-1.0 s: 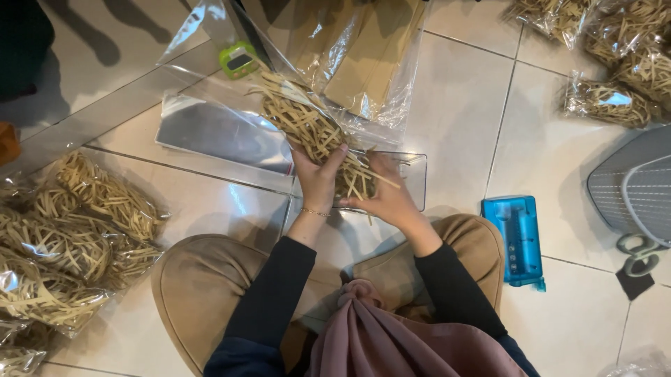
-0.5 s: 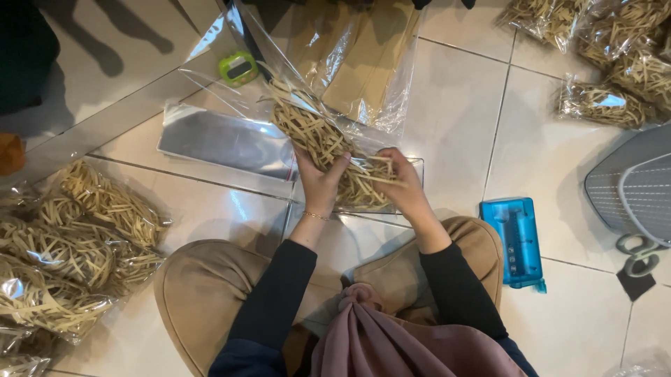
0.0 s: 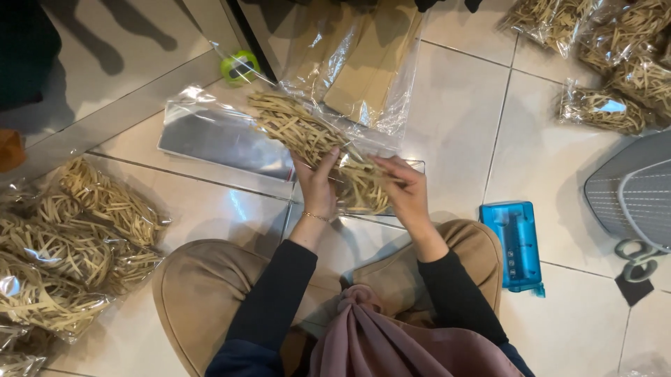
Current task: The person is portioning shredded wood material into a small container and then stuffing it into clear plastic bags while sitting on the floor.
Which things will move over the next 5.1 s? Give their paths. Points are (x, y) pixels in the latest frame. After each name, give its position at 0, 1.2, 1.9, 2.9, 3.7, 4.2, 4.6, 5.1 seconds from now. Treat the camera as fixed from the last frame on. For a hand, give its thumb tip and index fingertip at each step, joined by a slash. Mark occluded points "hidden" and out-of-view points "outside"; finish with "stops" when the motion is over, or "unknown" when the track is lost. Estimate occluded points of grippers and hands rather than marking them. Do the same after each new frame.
clear plastic bag of wood shreds: (297, 126) (310, 123) (304, 116) (315, 124) (315, 121) (336, 118) (339, 122) (331, 159)
left hand: (340, 148)/(299, 130) (359, 155)/(330, 132) (358, 156)/(323, 122) (358, 156)/(337, 135) (364, 162)/(344, 135) (397, 183)/(390, 166) (344, 149)/(354, 143) (266, 118)/(257, 112)
right hand: (371, 176)/(369, 167) (380, 168)/(391, 140) (376, 179)/(385, 159) (372, 171)/(406, 150) (366, 170)/(387, 141) (380, 170)/(395, 153) (380, 175)/(394, 153) (380, 188)/(387, 165)

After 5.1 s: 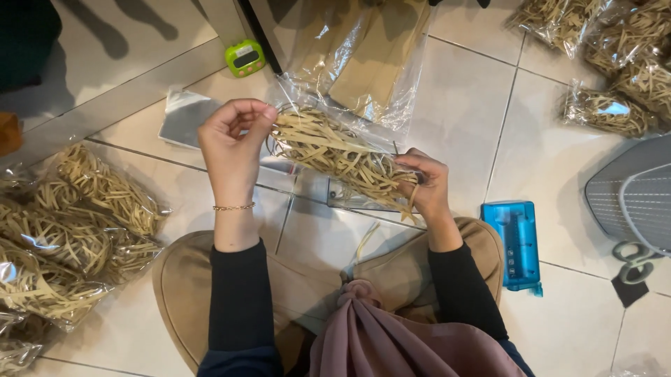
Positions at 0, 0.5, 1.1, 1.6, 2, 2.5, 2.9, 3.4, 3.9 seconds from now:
clear plastic bag of wood shreds: (338, 153) (336, 156) (341, 135) (344, 143) (338, 144) (339, 135) (321, 135) (314, 115) (311, 109)
left hand: (274, 108)/(265, 102) (265, 102)/(269, 102) (349, 137)/(319, 111) (374, 159)/(349, 129) (348, 148)/(326, 129) (390, 170)/(358, 139) (373, 148)/(334, 135) (353, 142)/(320, 124) (366, 145)/(329, 125)
right hand: (385, 183)/(393, 161) (386, 181)/(393, 164) (392, 172)/(399, 158) (389, 171)/(396, 162) (381, 174)/(392, 163) (385, 168)/(399, 154) (376, 168)/(400, 140) (383, 169)/(396, 153) (389, 225)/(382, 223)

